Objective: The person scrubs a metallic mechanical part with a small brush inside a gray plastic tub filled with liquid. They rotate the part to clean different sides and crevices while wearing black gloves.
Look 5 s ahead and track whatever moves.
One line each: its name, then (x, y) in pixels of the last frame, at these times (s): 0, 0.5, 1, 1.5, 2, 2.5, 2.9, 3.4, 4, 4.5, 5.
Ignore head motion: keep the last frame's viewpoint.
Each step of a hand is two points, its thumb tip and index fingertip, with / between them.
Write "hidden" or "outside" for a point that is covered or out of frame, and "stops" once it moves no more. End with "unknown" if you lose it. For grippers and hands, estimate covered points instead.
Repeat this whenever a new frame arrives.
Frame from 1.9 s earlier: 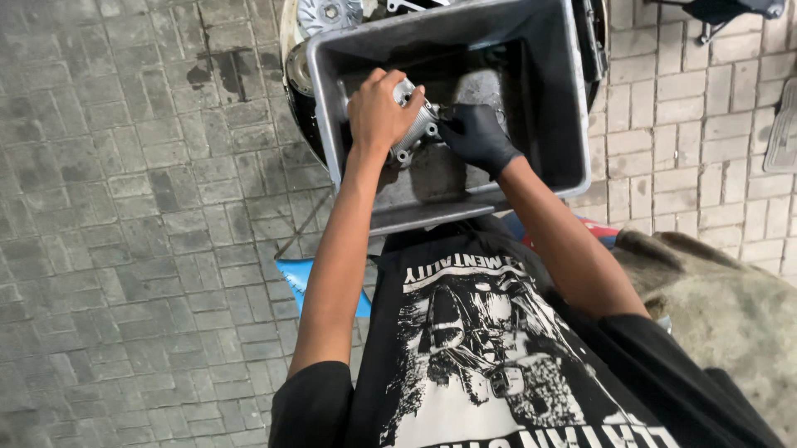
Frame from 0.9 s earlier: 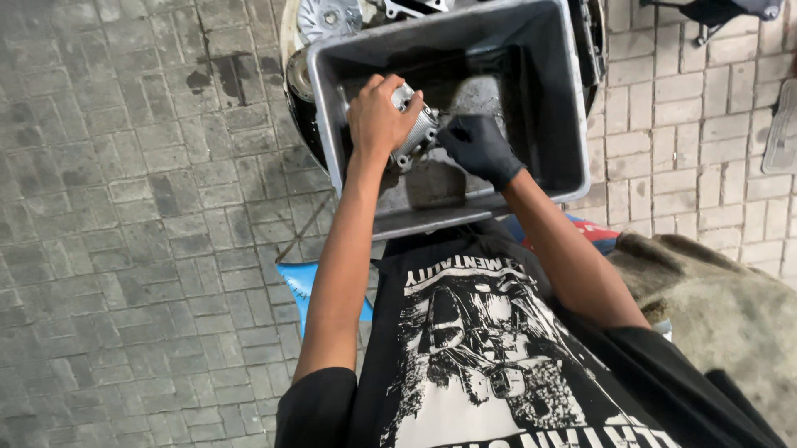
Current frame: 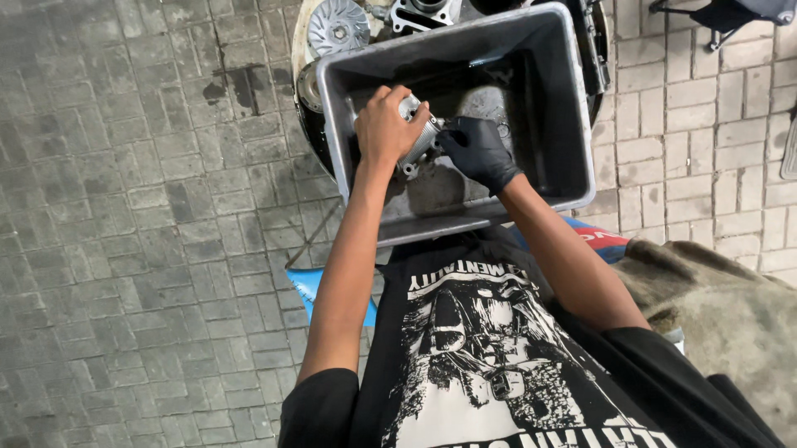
silver finned cylinder head: (415, 137) (414, 138) (415, 136) (414, 136) (414, 137) (414, 138) (413, 137) (414, 138) (415, 137) (418, 139) (425, 173)
small dark scrubbing brush: (441, 128) (445, 133) (442, 127) (446, 130) (448, 129) (451, 129) (438, 143) (451, 135) (448, 145) (463, 131) (451, 145)
left hand: (426, 109)/(409, 98) (427, 109)/(409, 98) (425, 104)/(410, 98) (425, 104)/(410, 98) (426, 109)/(410, 98) (425, 108)/(409, 99) (425, 108)/(409, 99) (424, 108)/(408, 99) (423, 105)/(406, 102) (418, 96)/(401, 90) (402, 150)/(396, 168)
right hand: (441, 137)/(444, 139) (448, 137)/(454, 143) (441, 136)/(455, 143) (447, 137)/(462, 145) (446, 138)/(457, 139) (454, 137)/(456, 139) (456, 174)/(452, 165) (455, 174)/(451, 141) (448, 151)/(450, 141) (465, 127)/(469, 134) (452, 144)/(455, 137)

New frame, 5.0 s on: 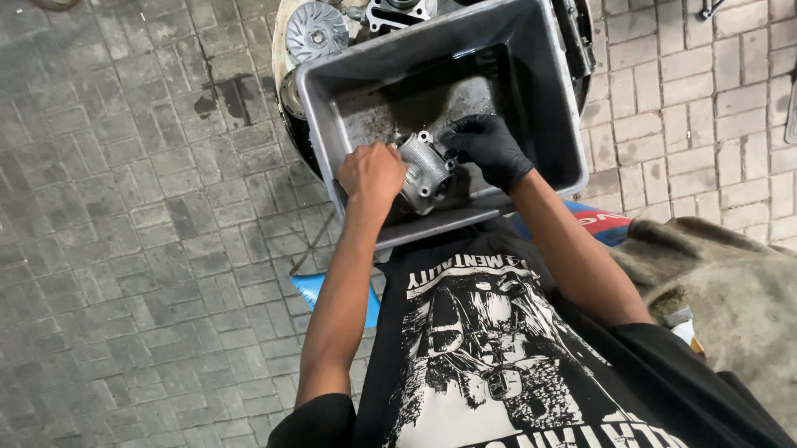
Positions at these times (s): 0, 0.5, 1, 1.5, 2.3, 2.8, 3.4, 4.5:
left hand: (392, 151)/(388, 169) (409, 134)/(412, 136) stops
right hand: (442, 141)/(444, 133) (432, 139)/(437, 135) (431, 139)/(434, 137) (430, 134)/(434, 135) (425, 131)/(428, 130) (430, 137)/(432, 133) (427, 139)/(434, 134) (433, 137)/(433, 137)

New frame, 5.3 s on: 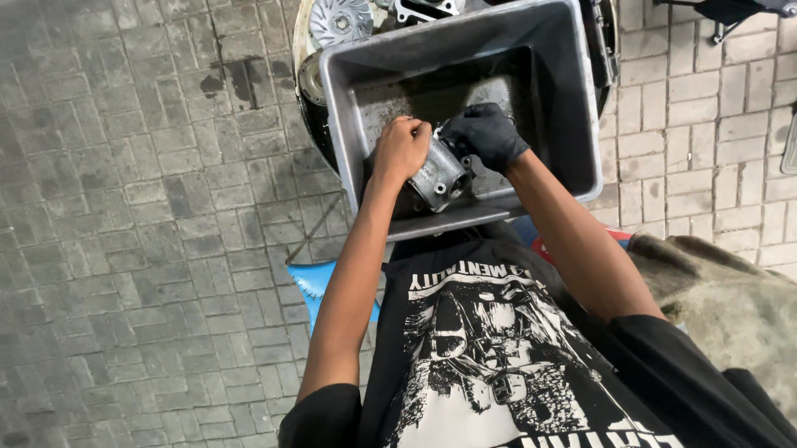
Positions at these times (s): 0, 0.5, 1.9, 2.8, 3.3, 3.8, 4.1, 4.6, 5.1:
small dark scrubbing brush: (442, 134) (449, 135) (435, 125) (439, 134) (442, 126) (444, 116) (445, 110) (445, 118) (437, 125)
right hand: (446, 130)/(446, 131) (451, 127)/(450, 130) (435, 123)/(446, 129) (441, 134)/(450, 138) (465, 124)/(470, 127) (453, 105)/(455, 97) (453, 113)/(456, 108) (452, 115)/(456, 112) (440, 130)/(445, 119)

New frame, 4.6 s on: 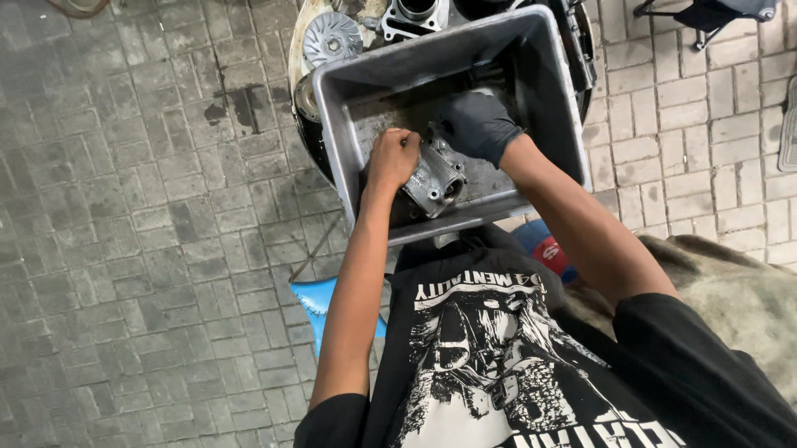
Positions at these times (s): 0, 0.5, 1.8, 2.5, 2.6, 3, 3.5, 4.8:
small dark scrubbing brush: (435, 128) (428, 135) (466, 145) (468, 145) (466, 144) (468, 144) (471, 146) (472, 153)
left hand: (416, 135)/(419, 141) (414, 137)/(419, 143) (441, 139)/(422, 142) (397, 106)/(395, 133) (408, 109)/(403, 132) (442, 146)/(436, 141) (411, 134)/(399, 144) (430, 144)/(423, 144)
right hand: (441, 125)/(445, 122) (431, 140)/(435, 129) (468, 150)/(473, 145) (467, 149)/(471, 146) (468, 149)/(472, 145) (469, 147)/(472, 145) (469, 154)/(470, 144) (471, 155)/(470, 150)

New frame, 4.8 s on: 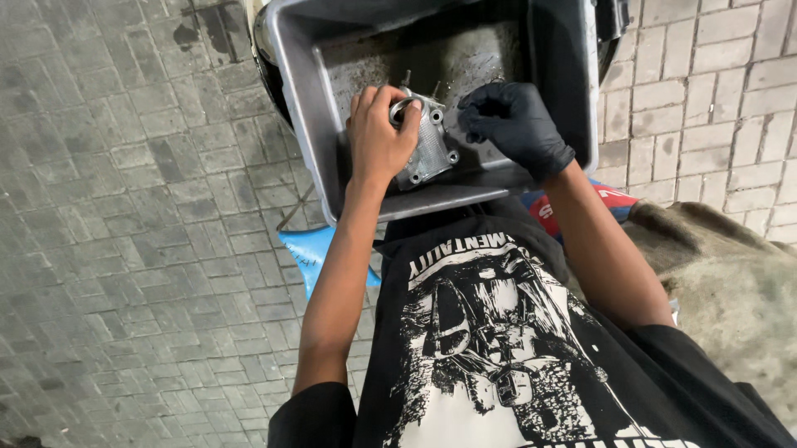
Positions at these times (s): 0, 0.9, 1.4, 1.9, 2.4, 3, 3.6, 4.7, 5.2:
small dark scrubbing brush: (463, 116) (444, 110) (448, 127) (450, 123) (446, 126) (450, 117) (442, 112) (451, 107) (454, 112)
right hand: (463, 119)/(461, 112) (443, 113)/(451, 115) (445, 108)/(454, 112) (447, 132)/(450, 118) (456, 111)/(461, 110) (448, 133)/(456, 99) (439, 114)/(440, 116) (445, 108)/(455, 110) (449, 114)/(449, 119)

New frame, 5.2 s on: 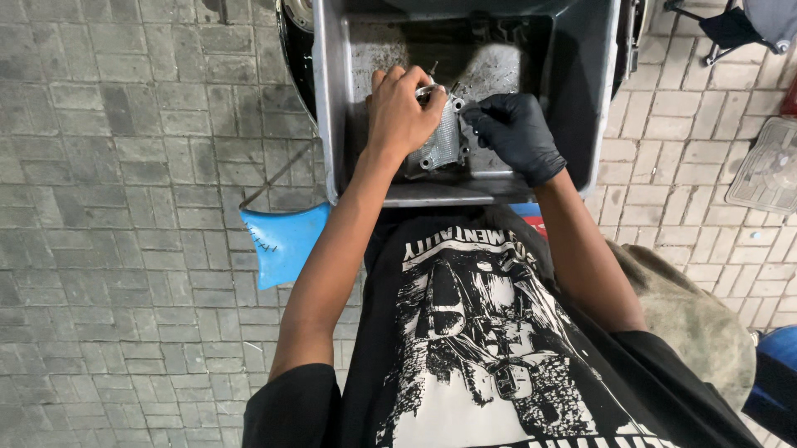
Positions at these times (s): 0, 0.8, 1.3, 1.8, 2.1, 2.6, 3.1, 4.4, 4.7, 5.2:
right hand: (465, 113)/(464, 118) (461, 108)/(474, 130) (458, 111)/(460, 122) (457, 107)/(461, 120) (462, 107)/(469, 123) (466, 109)/(482, 114) (460, 109)/(486, 118) (462, 115)/(477, 119) (467, 114)/(481, 119) (458, 114)/(474, 117)

